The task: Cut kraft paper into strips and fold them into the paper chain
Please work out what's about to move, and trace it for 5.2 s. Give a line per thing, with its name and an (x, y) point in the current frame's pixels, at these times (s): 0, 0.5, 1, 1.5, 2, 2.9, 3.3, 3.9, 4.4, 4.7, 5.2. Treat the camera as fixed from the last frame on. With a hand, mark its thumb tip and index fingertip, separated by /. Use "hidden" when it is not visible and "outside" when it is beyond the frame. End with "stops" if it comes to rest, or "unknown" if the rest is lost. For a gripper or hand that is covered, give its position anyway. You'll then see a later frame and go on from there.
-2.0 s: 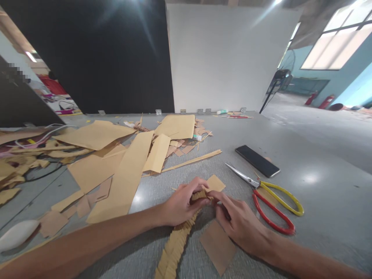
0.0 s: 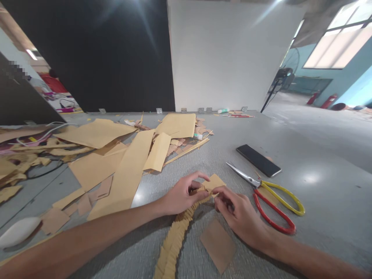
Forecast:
folded paper chain: (177, 233) (178, 232) (178, 232) (178, 232) (178, 233) (179, 233) (163, 193) (160, 173) stops
small yellow paper square: (215, 183) (215, 183) (215, 183) (215, 183) (215, 183) (216, 184) (210, 189) (212, 186) (216, 192) (224, 172) (217, 174)
left hand: (213, 192)/(211, 183) (212, 192)/(213, 188) (212, 194)/(213, 188) (212, 194)/(213, 188) (212, 194)/(214, 188) (214, 205)/(215, 194) (184, 166)/(191, 171) (207, 182)/(206, 186) (210, 187)/(206, 193) (207, 181)/(205, 187) (184, 172)/(193, 175)
right hand: (216, 199)/(211, 199) (218, 195)/(216, 202) (216, 201)/(219, 207) (216, 198)/(218, 200) (214, 199)/(216, 203) (224, 190)/(223, 181) (219, 196)/(217, 179) (220, 188)/(219, 180) (216, 197)/(211, 184) (225, 185)/(230, 166) (211, 234)/(206, 229)

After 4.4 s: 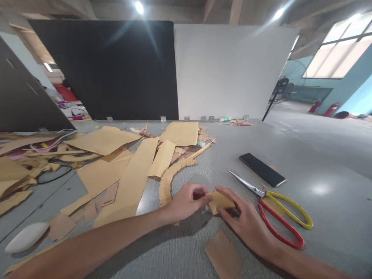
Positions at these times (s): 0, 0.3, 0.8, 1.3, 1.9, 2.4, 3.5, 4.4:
small yellow paper square: (220, 201) (228, 181) (220, 183) stops
brown cardboard square: (223, 256) (223, 256) (223, 256) (222, 246) (222, 237) (231, 204) (228, 207) (238, 211)
folded kraft paper strip: (162, 159) (162, 159) (162, 159) (164, 157) (168, 143) (196, 184) (224, 241) (210, 223)
left hand: (215, 196)/(211, 202) (211, 190)/(209, 195) (189, 180)/(198, 183) (167, 160)/(159, 151) (168, 145)/(168, 140) (204, 174)/(207, 164) (229, 200)/(235, 211) (208, 182)/(198, 196)
right hand: (221, 206)/(215, 192) (230, 194)/(234, 174) (216, 245)/(211, 240) (219, 256)/(211, 251) (220, 242)/(215, 215) (235, 197)/(230, 200) (231, 195)/(238, 209) (229, 196)/(240, 214)

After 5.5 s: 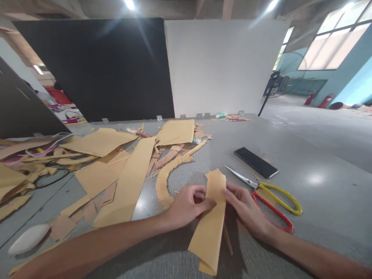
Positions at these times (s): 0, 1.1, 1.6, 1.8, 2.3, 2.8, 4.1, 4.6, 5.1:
folded kraft paper strip: (212, 221) (218, 202) (217, 180) (207, 191) (208, 194) (200, 241) stops
long wide kraft paper sheet: (131, 181) (131, 181) (130, 183) (132, 183) (122, 173) (80, 206) (179, 210) (185, 220) (189, 216)
left hand: (219, 199)/(216, 203) (214, 193)/(207, 199) (148, 160)/(140, 154) (144, 150)/(141, 147) (133, 133)/(130, 130) (152, 135)/(156, 130) (181, 141)/(171, 120) (192, 163)/(188, 158) unknown
right hand: (221, 189)/(212, 194) (224, 183)/(223, 184) (226, 183)/(225, 183) (227, 184)/(225, 188) (220, 199)/(216, 198) (220, 194)/(216, 190) (253, 224)/(245, 232) (234, 215)/(232, 218) (231, 200)/(229, 192)

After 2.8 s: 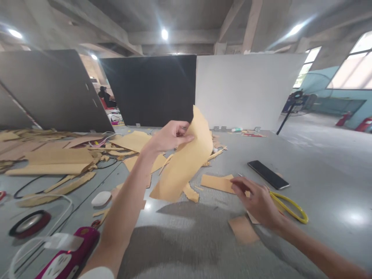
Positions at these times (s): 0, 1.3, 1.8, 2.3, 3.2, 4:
long wide kraft paper sheet: (187, 159) (217, 172) (211, 193) (216, 187) (220, 199) (220, 199)
left hand: (199, 138)/(198, 136) (209, 145)/(202, 130) (212, 164)/(209, 161) unknown
right hand: (234, 186)/(231, 184) (257, 207)/(251, 209) (244, 202)/(242, 204) (242, 192)/(241, 188) (245, 188)/(245, 195) (247, 188)/(248, 200)

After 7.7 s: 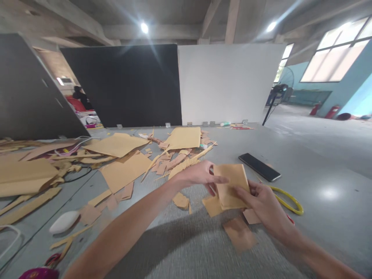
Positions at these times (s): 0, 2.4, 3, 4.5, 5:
brown cardboard square: (239, 234) (236, 188) (238, 192) (229, 192) (222, 186)
long wide kraft paper sheet: (231, 186) (231, 201) (240, 212) (231, 208) (223, 202)
left hand: (234, 185)/(230, 182) (227, 180)/(231, 190) (231, 183)/(233, 198) (223, 184)/(227, 195) unknown
right hand: (233, 186)/(229, 187) (237, 182)/(230, 181) (243, 185)/(233, 183) (231, 191)/(232, 193) (229, 197)/(226, 187)

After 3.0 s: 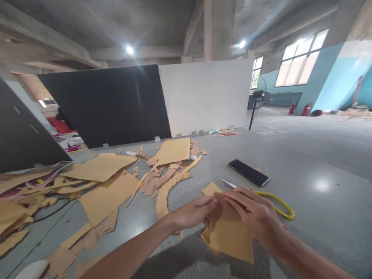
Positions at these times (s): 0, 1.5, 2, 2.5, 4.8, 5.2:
brown cardboard square: (227, 208) (219, 207) (213, 201) (216, 206) (217, 205) (219, 210)
long wide kraft paper sheet: (231, 231) (223, 226) (215, 220) (218, 222) (218, 225) (222, 232)
right hand: (231, 200)/(222, 198) (221, 207)/(223, 208) (220, 213)/(217, 202) (222, 210)/(223, 190) (220, 210)/(232, 218) (220, 206)/(223, 212)

